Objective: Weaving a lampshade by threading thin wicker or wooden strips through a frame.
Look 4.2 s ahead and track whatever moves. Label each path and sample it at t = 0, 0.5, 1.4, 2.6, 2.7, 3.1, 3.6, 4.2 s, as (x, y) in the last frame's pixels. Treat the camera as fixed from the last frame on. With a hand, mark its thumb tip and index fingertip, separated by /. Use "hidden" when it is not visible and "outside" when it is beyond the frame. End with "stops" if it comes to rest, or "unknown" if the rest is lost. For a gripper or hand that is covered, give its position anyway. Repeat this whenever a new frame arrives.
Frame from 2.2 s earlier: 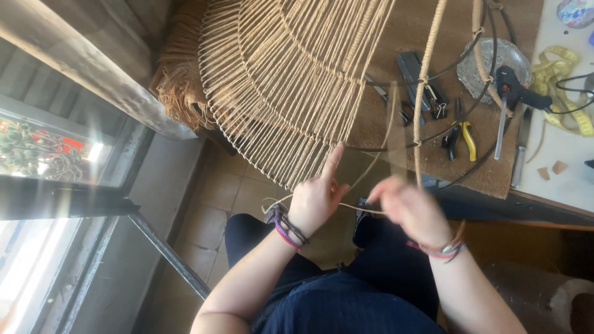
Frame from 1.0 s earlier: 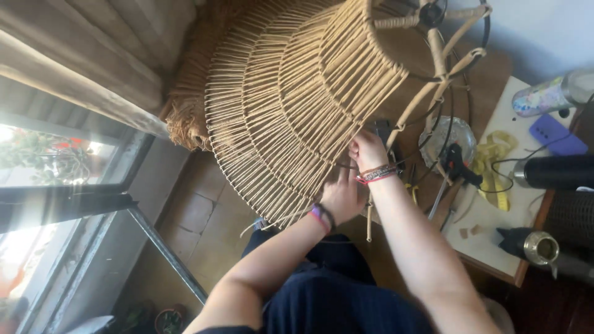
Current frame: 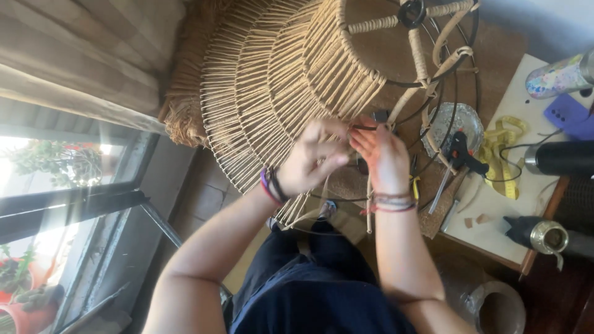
long thin tan weaving cord: (320, 206) (344, 198) (372, 219) (332, 242) (332, 264) (328, 274) (319, 264) (322, 175)
left hand: (349, 159)/(346, 160) (314, 197)/(309, 214) (327, 200)/(341, 213) (333, 203)/(345, 216) (339, 217)/(331, 206) (340, 218)/(331, 206) (330, 184)/(340, 197) (320, 173)/(332, 183)
right hand: (383, 125)/(365, 121) (413, 154)/(385, 144) (342, 251)/(342, 262) (346, 257)/(345, 269) (361, 224)/(343, 225) (367, 225)/(356, 202) (334, 254)/(342, 221) (338, 177)/(336, 175)

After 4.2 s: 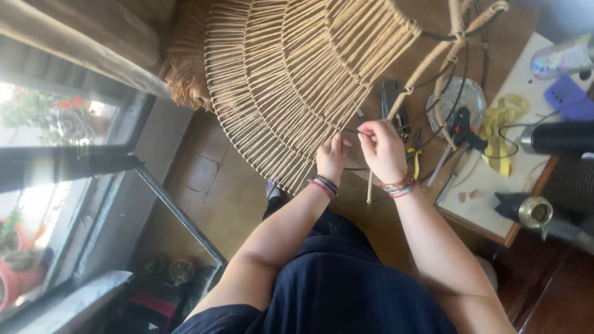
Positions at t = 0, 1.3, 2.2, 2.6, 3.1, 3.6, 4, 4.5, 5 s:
long thin tan weaving cord: (342, 135) (361, 183) (333, 200) (337, 185) (350, 191) (342, 227) (316, 231) (335, 217) (331, 217)
left hand: (337, 134)/(349, 145) (342, 133)/(352, 131) (338, 158)/(346, 168) (337, 173)/(324, 175) (334, 192)/(321, 192) (341, 185)/(325, 200) (326, 172)/(341, 187) (336, 178)/(330, 200) (344, 192)/(328, 203)
right hand: (361, 134)/(360, 131) (407, 178)/(394, 184) (346, 207)/(346, 217) (375, 155)/(359, 140) (354, 186)/(339, 187) (362, 210)/(352, 207) (342, 210)/(343, 219) (354, 243)/(347, 250) (354, 196)/(336, 198)

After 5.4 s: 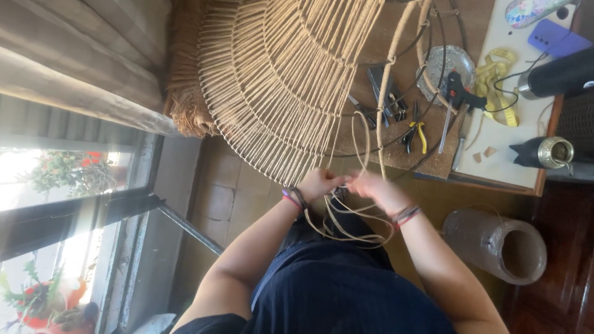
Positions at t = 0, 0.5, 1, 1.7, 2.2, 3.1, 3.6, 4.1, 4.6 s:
long thin tan weaving cord: (353, 213) (342, 203) (343, 187) (365, 195) (351, 193) (331, 198) (337, 209) (324, 215) (326, 227)
left hand: (348, 180)/(336, 188) (324, 161)/(332, 167) (321, 169)/(321, 166) (317, 153)/(318, 152) (350, 170)/(349, 169) (322, 188)/(327, 191) (323, 209)/(316, 212) (322, 212)/(320, 223) (320, 217)/(316, 229)
right hand: (353, 184)/(342, 187) (364, 214)/(366, 222) (340, 206)/(337, 213) (318, 153)/(319, 160) (344, 137)/(340, 139) (339, 209)/(337, 210) (365, 179)/(344, 174) (341, 207)/(333, 187) (329, 231)/(321, 213)

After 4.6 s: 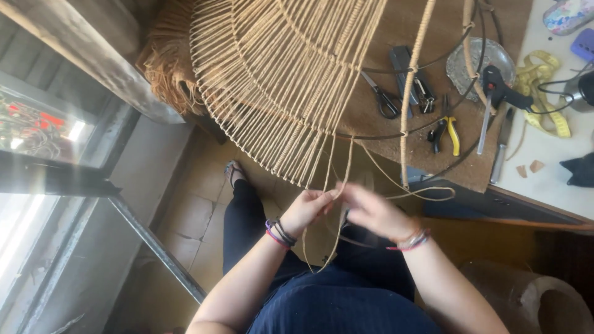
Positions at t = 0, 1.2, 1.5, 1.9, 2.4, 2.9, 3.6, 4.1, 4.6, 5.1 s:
long thin tan weaving cord: (342, 209) (362, 179) (338, 212) (332, 213) (338, 216) (348, 215) (291, 199) (327, 170) (330, 227) (360, 245)
left hand: (334, 193)/(326, 213) (340, 201)/(329, 204) (332, 188)/(331, 213) (327, 189)/(342, 208) (313, 189)/(315, 188) (316, 193)/(324, 197) (317, 191)/(325, 199) (327, 152)/(333, 156) (297, 194)/(290, 182) (317, 184)/(328, 197)
right hand: (347, 215)/(336, 186) (373, 202)/(371, 187) (353, 210)/(345, 204) (351, 240)/(352, 254) (344, 240)/(347, 250) (341, 190)/(338, 199) (344, 201)/(338, 193) (330, 158)/(329, 166) (329, 237)/(325, 242) (395, 198)/(382, 210)

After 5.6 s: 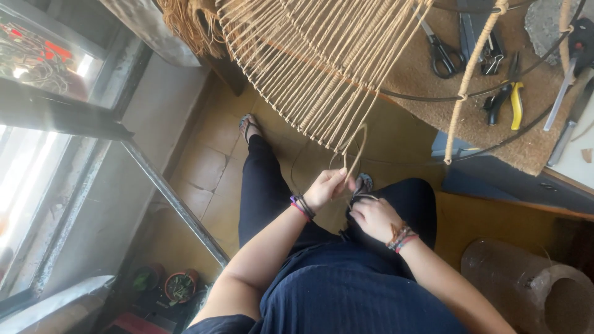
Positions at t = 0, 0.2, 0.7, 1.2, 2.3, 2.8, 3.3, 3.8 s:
long thin tan weaving cord: (355, 172) (385, 176) (366, 174) (344, 178) (354, 197) (349, 202) (344, 172) (325, 163)
left hand: (346, 167)/(349, 189) (353, 190)/(337, 192) (343, 195)/(326, 194) (345, 191)/(341, 190) (345, 185)/(325, 192) (341, 194)/(333, 182) (318, 175)/(338, 174) (327, 150)/(327, 162)
right hand: (351, 212)/(355, 214) (366, 194)/(355, 178) (372, 192)/(352, 176) (355, 207)/(354, 216) (390, 174)/(362, 169) (361, 197)/(356, 209) (347, 174)/(347, 161) (361, 189)/(356, 182)

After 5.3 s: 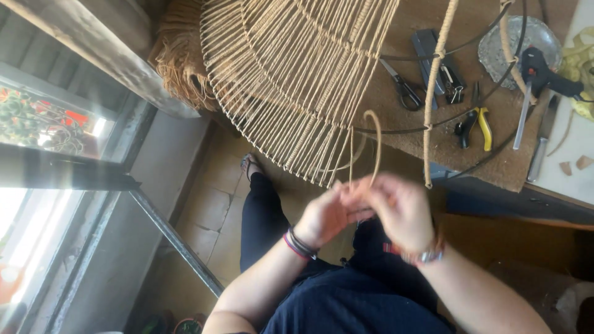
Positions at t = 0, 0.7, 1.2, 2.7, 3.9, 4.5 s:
long thin tan weaving cord: (371, 176) (367, 204) (361, 220) (345, 202) (297, 208) (355, 152)
left hand: (337, 180)/(364, 177) (350, 214)/(330, 218) (340, 210)/(324, 214) (340, 202)/(335, 212) (348, 182)/(340, 160) (377, 186)/(368, 153)
right hand: (356, 183)/(348, 192) (376, 217)/(361, 191) (399, 192)/(384, 209) (356, 226)/(351, 227) (401, 152)/(390, 157) (370, 84)/(376, 87)

